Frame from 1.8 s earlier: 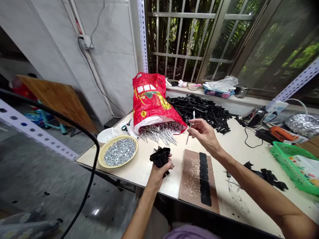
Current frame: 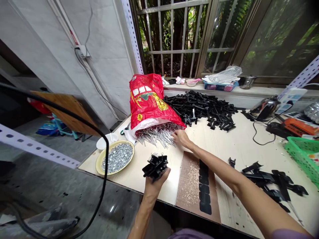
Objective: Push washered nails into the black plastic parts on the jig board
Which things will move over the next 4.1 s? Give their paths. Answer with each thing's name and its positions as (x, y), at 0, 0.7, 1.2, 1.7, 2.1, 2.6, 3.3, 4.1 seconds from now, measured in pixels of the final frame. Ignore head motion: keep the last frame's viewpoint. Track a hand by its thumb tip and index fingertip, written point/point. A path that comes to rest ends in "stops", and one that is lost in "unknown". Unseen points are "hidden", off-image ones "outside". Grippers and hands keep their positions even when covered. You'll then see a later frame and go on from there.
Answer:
bunch of black plastic parts: (155, 167) (159, 160) (164, 163) (153, 166) (156, 163) (152, 158) (148, 160) (155, 155)
metal nail: hidden (170, 147) (162, 155) hidden hidden hidden hidden hidden
left hand: (167, 167)/(163, 162) (168, 165)/(165, 161) (167, 168)/(165, 161) (163, 167)/(160, 161) (164, 165)/(162, 160) (164, 163)/(162, 158) (161, 162)/(158, 157) (162, 161)/(160, 160)
right hand: (173, 134)/(175, 138) (172, 140)/(168, 131) (164, 155)/(165, 152) (172, 136)/(174, 139) (174, 138)/(173, 139) (168, 136)/(168, 123) (170, 136)/(171, 138) (168, 136)/(167, 134)

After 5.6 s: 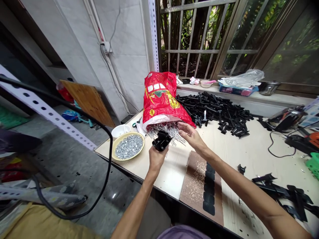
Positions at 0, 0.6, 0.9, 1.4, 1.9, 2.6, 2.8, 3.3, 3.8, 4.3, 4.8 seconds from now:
bunch of black plastic parts: (161, 141) (171, 143) (170, 142) (177, 139) (190, 141) (206, 141) (207, 142) (211, 142) stops
black plastic part: hidden hidden hidden hidden (161, 142) (166, 150) (162, 152) (168, 153) (193, 186) (200, 163) (190, 162)
left hand: (169, 147)/(166, 145) (174, 149)/(175, 148) (172, 142)/(175, 143) (178, 145)/(178, 139) (172, 140)/(172, 141) (175, 146)/(173, 152) (169, 143)/(167, 154) (173, 145)/(170, 155) (202, 177)/(203, 172) (156, 159)/(158, 158) (161, 156)/(161, 157)
right hand: (179, 133)/(178, 125) (173, 143)/(170, 144) (174, 146)/(171, 144) (177, 145)/(174, 144) (187, 141)/(184, 137) (204, 146)/(211, 134) (208, 143)/(213, 133) (198, 156)/(193, 155) (182, 167)/(180, 171) (193, 156)/(189, 152) (182, 160)/(178, 157)

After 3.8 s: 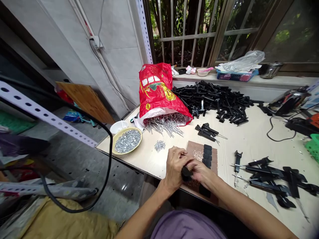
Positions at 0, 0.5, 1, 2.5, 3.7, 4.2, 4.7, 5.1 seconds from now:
black plastic part: (186, 172) (193, 150) (183, 150) (190, 154) (229, 177) (227, 173) (225, 170) (249, 163)
left hand: (195, 163)/(196, 158) (154, 150)/(155, 149) (158, 147)/(158, 148) (169, 147)/(170, 146) (198, 158)/(196, 153) (197, 158)/(195, 153) stops
right hand: (177, 156)/(175, 159) (187, 145)/(183, 141) (177, 149)/(173, 147) (177, 149)/(176, 150) (218, 168)/(212, 170) unknown

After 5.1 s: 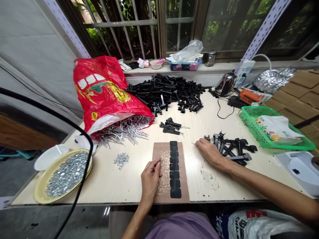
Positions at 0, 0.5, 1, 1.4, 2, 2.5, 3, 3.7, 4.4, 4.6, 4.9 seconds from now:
black plastic part: (208, 149) hidden hidden hidden (213, 157) stops
black plastic part: hidden (169, 128) (150, 136) (132, 148) (127, 158) (131, 153) (127, 155) (120, 165) (110, 178) (149, 192) (159, 163)
metal nail: hidden hidden hidden hidden (140, 136) (130, 142) hidden hidden hidden hidden hidden
left hand: (160, 164)/(161, 159) (159, 164)/(162, 160) (154, 141)/(158, 136) (138, 149)/(137, 146) (133, 159)/(133, 157) (136, 157)/(137, 154) (133, 156)/(134, 152) (119, 155)/(121, 166) (118, 161)/(122, 172) (152, 177)/(152, 173) (116, 177)/(120, 174)
right hand: (198, 145)/(198, 148) (174, 133)/(175, 132) (156, 146)/(155, 145) (169, 130)/(167, 130) (144, 137)/(143, 139) (130, 137)/(133, 139) (129, 154)/(128, 142) (140, 152)/(139, 151) (132, 158)/(135, 171) unknown

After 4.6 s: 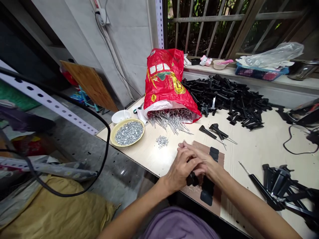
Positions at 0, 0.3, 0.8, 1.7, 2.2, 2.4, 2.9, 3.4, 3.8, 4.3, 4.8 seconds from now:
black plastic part: (192, 178) (201, 159) (191, 152) (203, 158) (209, 159) (208, 160) (215, 161) (218, 164) (222, 163) (222, 167) (250, 166)
left hand: (198, 168)/(199, 164) (159, 150)/(161, 149) (159, 146)/(160, 148) (180, 146)/(179, 143) (186, 146)/(184, 144) (186, 145)/(184, 144) (188, 147)/(186, 147) (192, 150)/(191, 150) (195, 151)/(192, 152) (200, 154)/(197, 155) unknown

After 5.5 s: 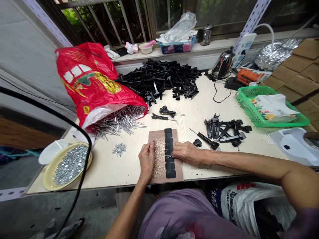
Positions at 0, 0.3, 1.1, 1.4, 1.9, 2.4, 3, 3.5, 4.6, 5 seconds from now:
black plastic part: (188, 149) (190, 146) (185, 130) stops
black plastic part: (159, 117) (159, 117) (159, 119) (166, 123) (149, 130) (140, 142) (142, 143) (146, 145) (171, 143) (186, 140)
left hand: (153, 144)/(155, 142) (153, 145)/(155, 142) (107, 155)/(110, 151) (112, 148)/(116, 146) (111, 148)/(113, 147) (112, 146)/(113, 146) (114, 146)/(115, 145) (120, 147)/(123, 144) (151, 147)/(151, 141) (154, 144)/(150, 137)
right hand: (173, 151)/(175, 155) (177, 153)/(178, 155) (168, 116)/(168, 114) (163, 109)/(167, 101) (137, 131)/(134, 130) (124, 146)/(116, 144) (127, 146)/(119, 143) (132, 148)/(128, 146) (159, 143)/(162, 146) (175, 140)/(176, 142)

